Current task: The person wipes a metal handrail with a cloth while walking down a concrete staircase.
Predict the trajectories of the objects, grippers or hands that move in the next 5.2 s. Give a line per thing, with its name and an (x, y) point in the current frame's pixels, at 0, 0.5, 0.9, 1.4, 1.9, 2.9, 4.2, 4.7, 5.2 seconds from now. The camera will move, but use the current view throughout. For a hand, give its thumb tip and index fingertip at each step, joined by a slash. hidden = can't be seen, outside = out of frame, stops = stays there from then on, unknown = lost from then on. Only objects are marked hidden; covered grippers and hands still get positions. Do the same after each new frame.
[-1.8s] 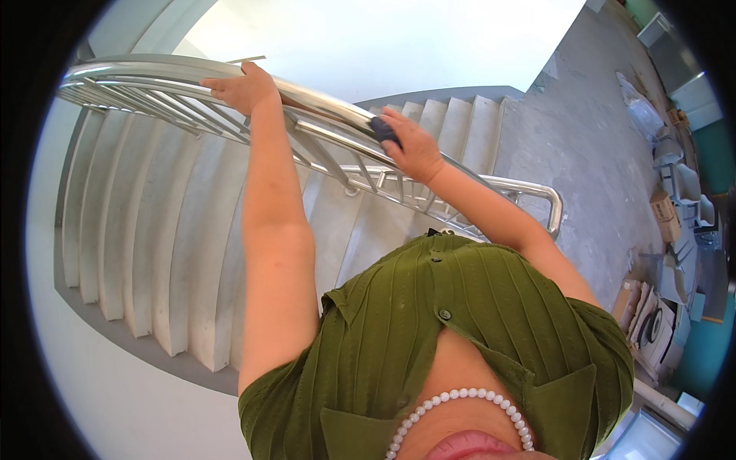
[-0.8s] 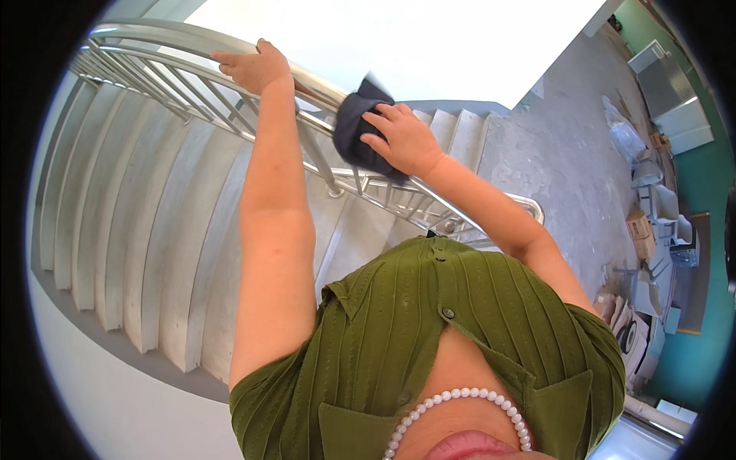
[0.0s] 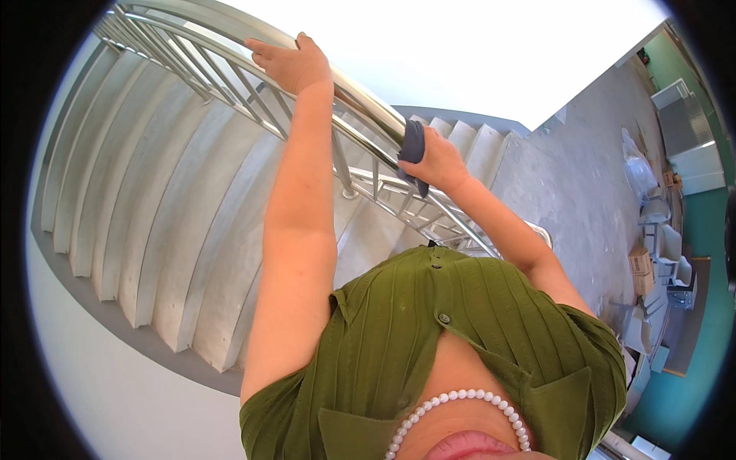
dark blue cloth: (413, 149) (362, 118) (395, 142) (439, 176) (485, 222) (353, 118) (499, 235) (428, 167) (375, 123)
right hand: (400, 160)/(416, 128) (344, 86)/(349, 105) (379, 132)/(380, 121) (434, 187)/(450, 160) (477, 233)/(489, 211) (334, 101)/(339, 96) (488, 243)/(501, 228) (417, 176)/(432, 149) (367, 137)/(386, 111)

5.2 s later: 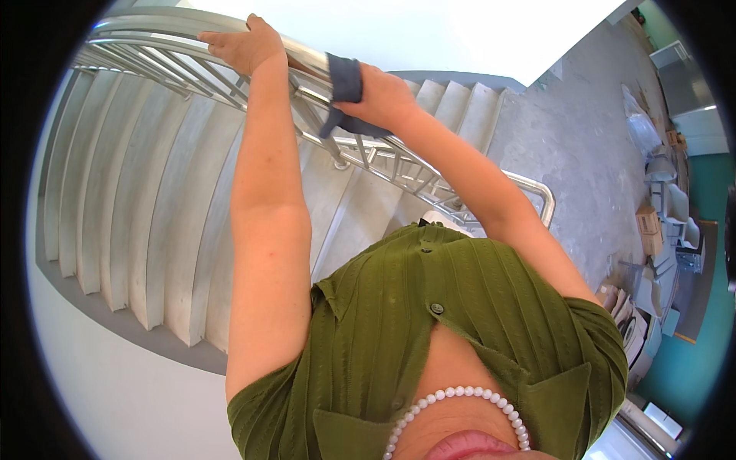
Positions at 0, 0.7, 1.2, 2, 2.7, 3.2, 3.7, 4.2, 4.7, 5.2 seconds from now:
dark blue cloth: (346, 90) (522, 226) (431, 189) (304, 106) (425, 168) (413, 163) (349, 121) (340, 126) (413, 105) (397, 94)
right hand: (339, 105)/(357, 76) (510, 219)/(513, 221) (440, 164)/(442, 160) (301, 111)/(311, 97) (430, 175)/(431, 158) (415, 165)/(414, 157) (347, 125)/(350, 117) (352, 142)/(346, 112) (421, 127)/(426, 98) (376, 113)/(394, 92)

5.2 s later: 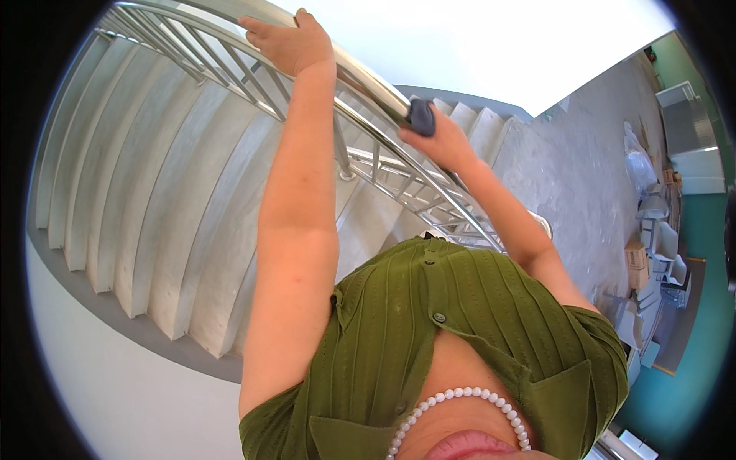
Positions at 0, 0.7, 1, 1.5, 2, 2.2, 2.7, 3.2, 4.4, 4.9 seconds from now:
dark blue cloth: (422, 117) (359, 49) (351, 77) (399, 120) (466, 191) (468, 193) (472, 199) (471, 200) (491, 223) (502, 233)
left hand: (301, 14)/(240, 27) (300, 14)/(236, 28) (295, 14)/(234, 26) (294, 14)/(233, 27) (301, 23)/(236, 29) (295, 28)/(227, 32) (296, 24)/(242, 26) (285, 25)/(221, 34) (391, 93)/(323, 95) (381, 87)/(313, 91)
right hand: (401, 134)/(419, 114) (343, 59)/(347, 68) (339, 88)/(352, 62) (393, 137)/(407, 95) (456, 201)/(471, 168) (457, 205)/(472, 171) (461, 211)/(477, 179) (461, 214)/(478, 181) (484, 234)/(497, 205) (494, 242)/(508, 218)

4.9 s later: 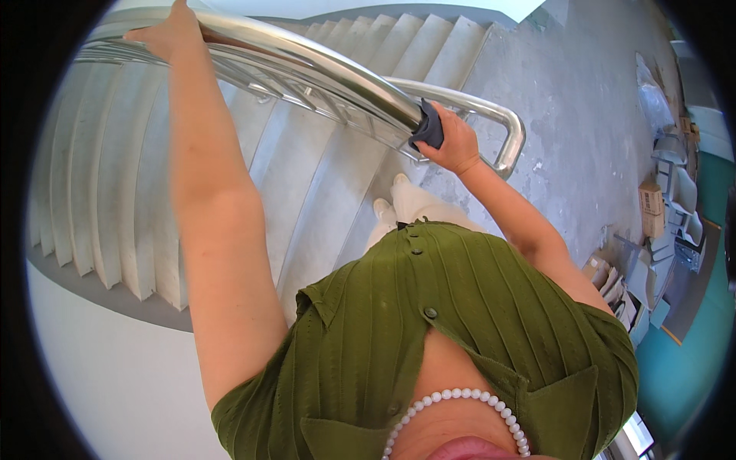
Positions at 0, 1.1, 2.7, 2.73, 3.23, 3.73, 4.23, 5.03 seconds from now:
dark blue cloth: (429, 127) (420, 129) (409, 113) (404, 111) (299, 58) (231, 36) (314, 60) (447, 137)
left hand: (186, 0)/(129, 42) (351, 124)/(330, 117) (411, 95)/(350, 116) (406, 92)/(343, 114) (293, 37)/(219, 68) (225, 14)/(180, 50) (302, 38)/(262, 60) (447, 124)/(398, 137)
right hand: (419, 142)/(433, 103) (415, 141)/(421, 97) (476, 135)/(473, 119) (475, 137)/(471, 122) (479, 139)/(477, 128) (481, 136)/(481, 128) (477, 133)/(476, 126) (473, 133)/(473, 126)

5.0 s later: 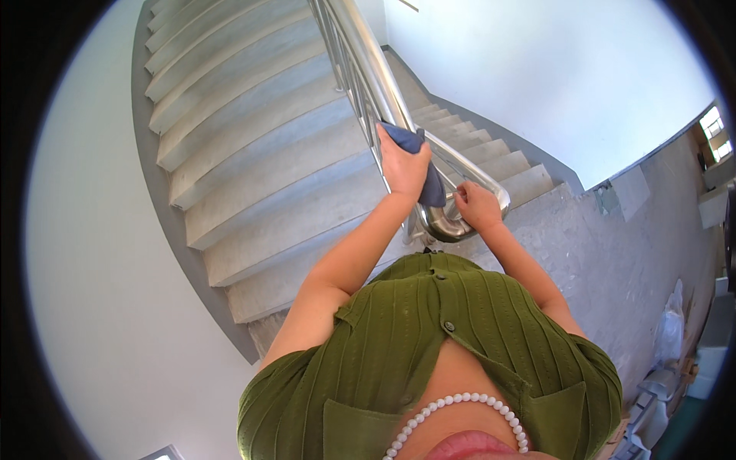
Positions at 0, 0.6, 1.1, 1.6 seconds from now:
dark blue cloth: (419, 159) (401, 118) (368, 44) (397, 99)
left hand: (425, 145)/(376, 126) (407, 106)/(357, 81) (373, 29)/(321, 18) (404, 80)/(349, 66)

